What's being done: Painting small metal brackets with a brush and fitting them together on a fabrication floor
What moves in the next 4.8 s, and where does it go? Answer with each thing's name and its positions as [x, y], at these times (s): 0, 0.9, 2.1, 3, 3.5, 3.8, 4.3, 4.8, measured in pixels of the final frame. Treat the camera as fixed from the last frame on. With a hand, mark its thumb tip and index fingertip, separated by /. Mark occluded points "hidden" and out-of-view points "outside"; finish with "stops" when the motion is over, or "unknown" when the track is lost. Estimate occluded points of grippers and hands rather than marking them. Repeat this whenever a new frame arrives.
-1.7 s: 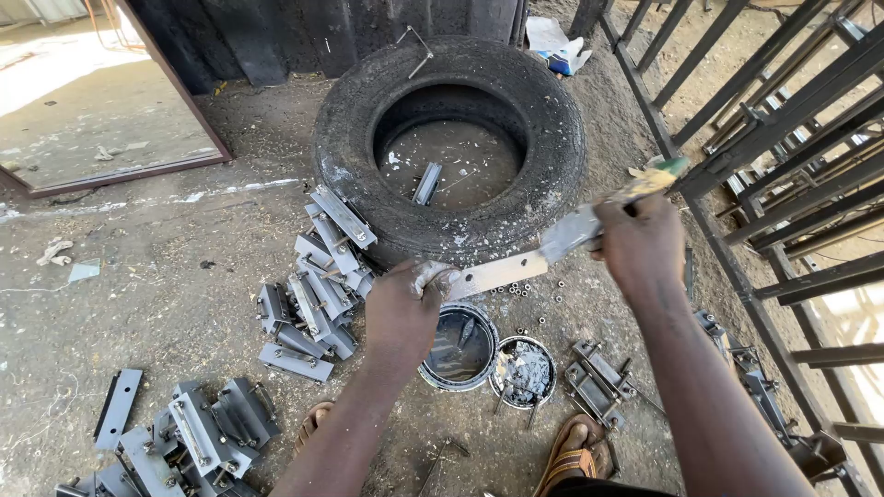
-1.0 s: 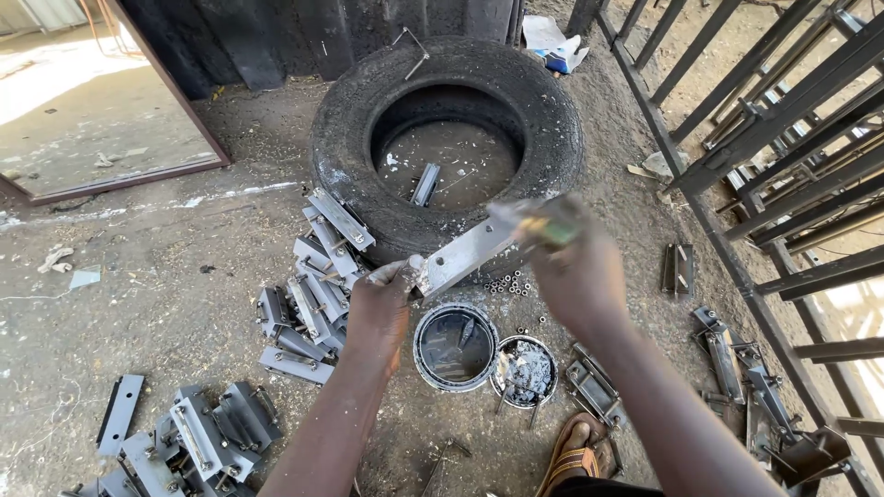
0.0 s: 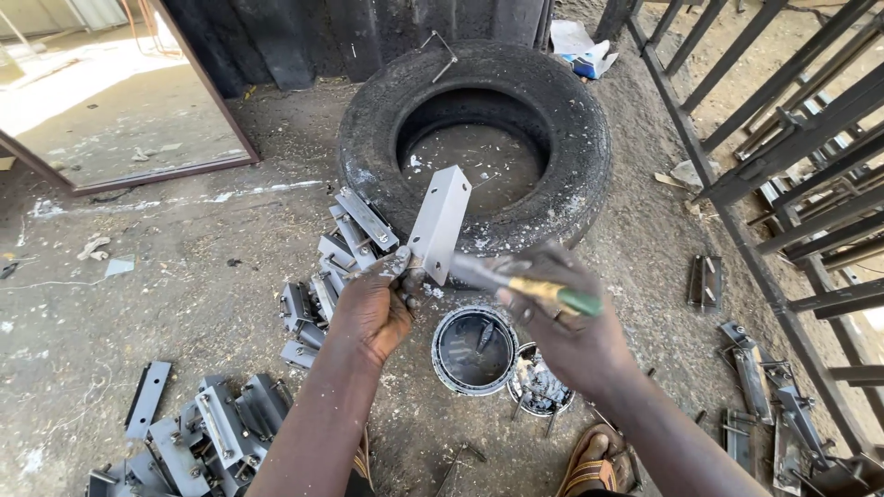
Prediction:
paintbrush with green-tipped yellow handle: [522, 284] [646, 190] [496, 298] [468, 304] [507, 279] [514, 317] [475, 338] [476, 333]
metal angle bracket with holes: [441, 224] [501, 246] [479, 306] [454, 285] [456, 271] [420, 243] [409, 241] [407, 240]
left hand: [405, 254]/[406, 257] [444, 270]/[447, 270] [471, 320]/[474, 321] [442, 298]/[452, 325] [430, 293]/[433, 297] [389, 275]/[396, 273] [377, 263]/[385, 260] [376, 264]/[388, 263]
right hand: [508, 299]/[499, 285] [638, 196]/[645, 174] [517, 311]/[512, 301] [482, 316]/[482, 307] [503, 288]/[499, 282] [495, 307]/[503, 318] [469, 340]/[476, 342] [471, 337]/[476, 345]

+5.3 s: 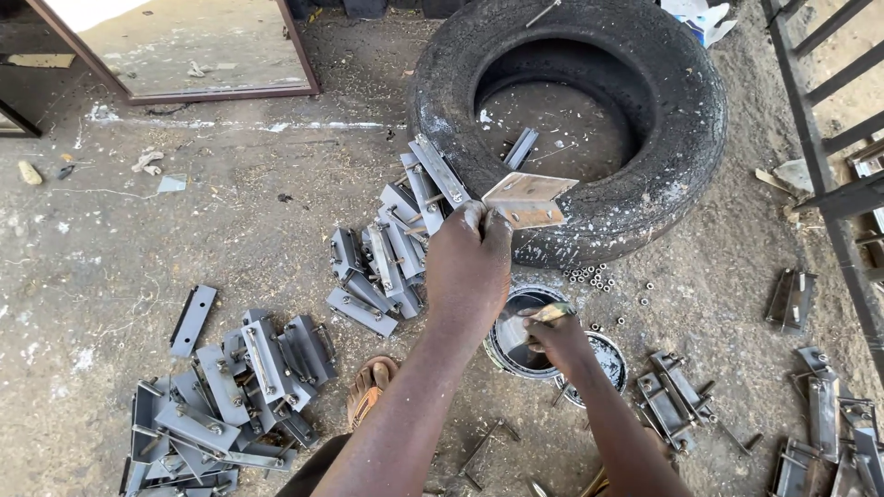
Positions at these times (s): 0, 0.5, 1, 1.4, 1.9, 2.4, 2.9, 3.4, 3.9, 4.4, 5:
paintbrush with green-tipped yellow handle: [536, 320] [617, 299] [724, 224] [739, 229] [749, 224] [761, 244] [745, 248] [702, 246] [713, 254] [707, 243] [691, 248]
metal angle bracket with holes: [526, 200] [536, 190] [599, 225] [618, 235] [624, 231] [608, 239] [605, 235] [607, 253] [609, 257] [613, 249] [609, 282]
left hand: [491, 224]/[499, 225] [492, 216]/[501, 211] [547, 232]/[548, 228] [570, 244]/[582, 257] [575, 244]/[591, 256] [546, 250]/[561, 260] [539, 250]/[555, 264] [567, 260]/[582, 277] [566, 253]/[580, 265] [552, 255]/[567, 269] [547, 266]/[562, 287]
right hand: [525, 326]/[527, 319] [619, 294]/[618, 296] [741, 223]/[725, 210] [747, 225]/[734, 220] [744, 215]/[740, 213] [769, 234]/[768, 237] [747, 236]/[740, 240] [695, 247]/[680, 231] [709, 250]/[698, 240] [718, 239]/[699, 222] [689, 269]/[684, 253]

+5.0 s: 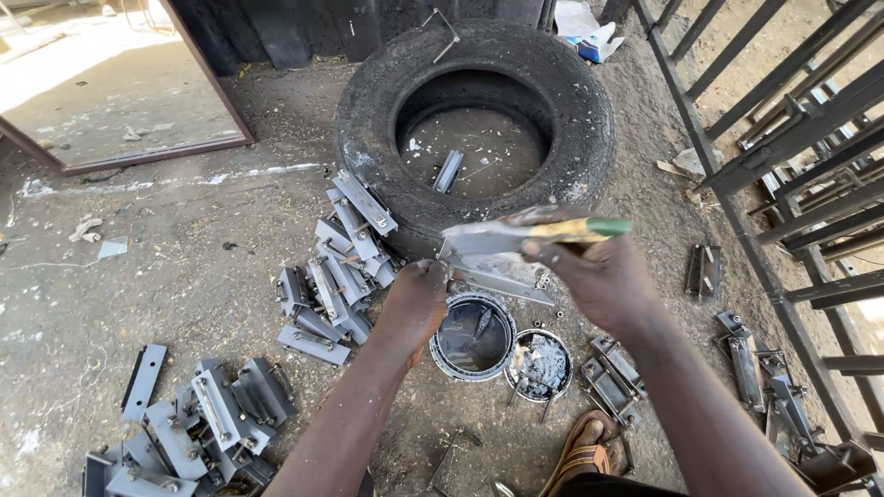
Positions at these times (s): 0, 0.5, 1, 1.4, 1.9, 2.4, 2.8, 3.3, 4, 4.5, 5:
paintbrush with green-tipped yellow handle: [533, 233] [521, 231] [526, 235] [569, 208] [587, 197] [603, 194] [610, 195] [643, 188] [475, 312] [474, 314] [484, 337]
metal angle bracket with holes: [496, 273] [498, 263] [500, 273] [482, 233] [464, 217] [461, 212] [470, 217] [474, 220] [436, 221] [423, 217] [433, 217]
left hand: [441, 267]/[458, 284] [445, 270]/[463, 283] [446, 267]/[467, 278] [431, 246]/[451, 260] [413, 229]/[434, 240] [403, 231]/[428, 232] [415, 234]/[429, 240] [412, 231]/[432, 242] [391, 228]/[410, 244] [379, 231]/[403, 246] [393, 226]/[412, 243]
right hand: [532, 250]/[532, 238] [526, 252]/[525, 230] [516, 255]/[515, 239] [567, 226]/[565, 211] [581, 204]/[583, 187] [597, 207]/[591, 202] [613, 207]/[601, 206] [628, 204]/[629, 188] [475, 320]/[486, 315] [471, 325]/[479, 331] [481, 337]/[486, 337]

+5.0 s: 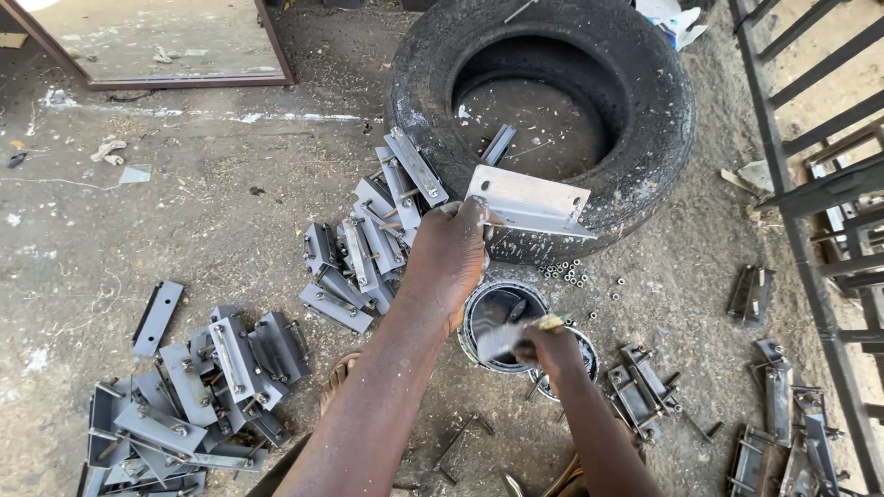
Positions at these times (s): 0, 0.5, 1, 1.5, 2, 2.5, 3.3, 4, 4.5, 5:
paintbrush with green-tipped yellow handle: [522, 333] [761, 234] [719, 245] [737, 251] [751, 227] [701, 252] [674, 244] [755, 207] [793, 201] [751, 204]
metal angle bracket with holes: [529, 203] [539, 219] [565, 231] [563, 239] [571, 240] [577, 245] [614, 283] [608, 245] [564, 203] [587, 204]
left hand: [480, 206]/[498, 229] [482, 197]/[497, 245] [504, 217]/[519, 241] [500, 214]/[519, 248] [517, 212]/[529, 249] [522, 238]/[534, 255] [566, 272]/[555, 295] [549, 241]/[567, 255] [498, 210]/[527, 225] [528, 220]/[547, 228]
right hand: [520, 333]/[523, 333] [761, 246]/[771, 231] [718, 270]/[708, 254] [734, 275]/[725, 264] [745, 260]/[734, 237] [707, 275]/[687, 248] [691, 268]/[668, 246] [726, 220]/[741, 193] [769, 221]/[786, 198] [741, 236]/[748, 205]

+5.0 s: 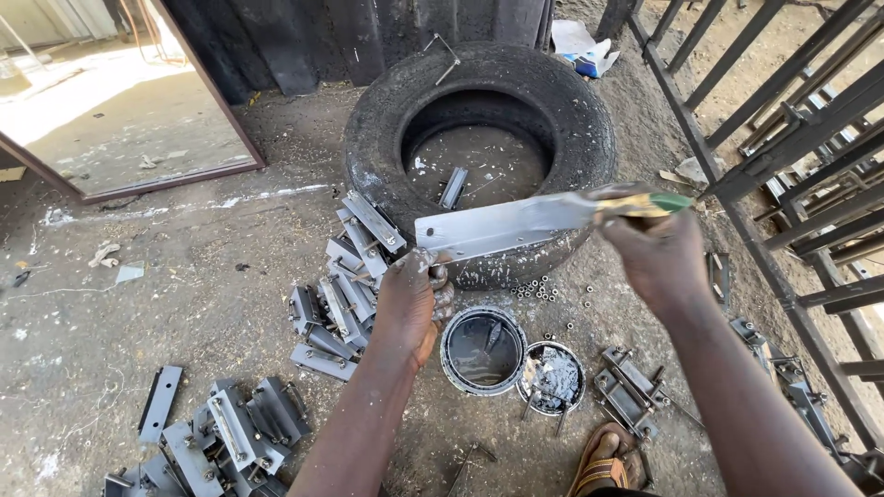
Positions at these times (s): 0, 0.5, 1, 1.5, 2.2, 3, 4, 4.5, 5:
paintbrush with green-tipped yellow handle: [610, 207] [543, 217] [554, 216] [572, 225] [662, 188] [573, 220] [693, 186] [577, 238] [582, 226]
metal angle bracket with holes: [481, 231] [501, 245] [515, 259] [495, 245] [478, 231] [498, 237] [496, 242] [509, 272] [498, 264]
left hand: [436, 252]/[455, 255] [459, 262]/[473, 264] [458, 267]/[481, 269] [446, 253]/[460, 266] [421, 241]/[454, 253] [451, 246]/[467, 249] [442, 289]/[451, 265] [452, 302]/[467, 281] [440, 293]/[451, 268]
right hand: [609, 233]/[610, 208] [536, 238]/[544, 213] [537, 232]/[546, 205] [573, 241]/[573, 211] [650, 202]/[649, 192] [575, 223]/[576, 213] [689, 192]/[689, 185] [590, 238]/[583, 223] [598, 228]/[589, 218]

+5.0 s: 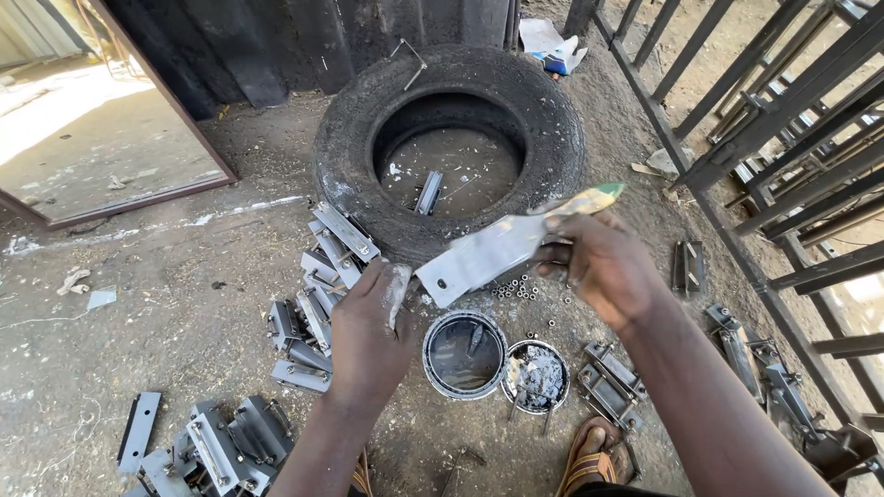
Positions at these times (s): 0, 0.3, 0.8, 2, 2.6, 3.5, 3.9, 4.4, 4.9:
paintbrush with green-tipped yellow handle: [543, 225] [577, 214] [596, 219] [454, 300] [473, 304] [569, 352] [551, 357] stops
metal angle bracket with holes: [461, 268] [466, 267] [432, 268] [438, 286] [473, 361] [438, 354] [424, 316] [429, 293] [464, 257]
left hand: [405, 301]/[414, 275] [413, 290]/[419, 283] [374, 303]/[399, 310] [448, 307]/[458, 318] [446, 338]/[455, 324] [410, 355]/[407, 358] [388, 337]/[401, 339] [390, 317]/[400, 313] [434, 295]/[442, 289]
right hand: [558, 227]/[550, 216] [574, 225]/[572, 213] [579, 221]/[564, 220] [464, 317]/[463, 312] [473, 324]/[479, 324] [565, 318]/[567, 340] [562, 345]/[556, 362] [522, 381]/[533, 375] [545, 388]/[547, 385]

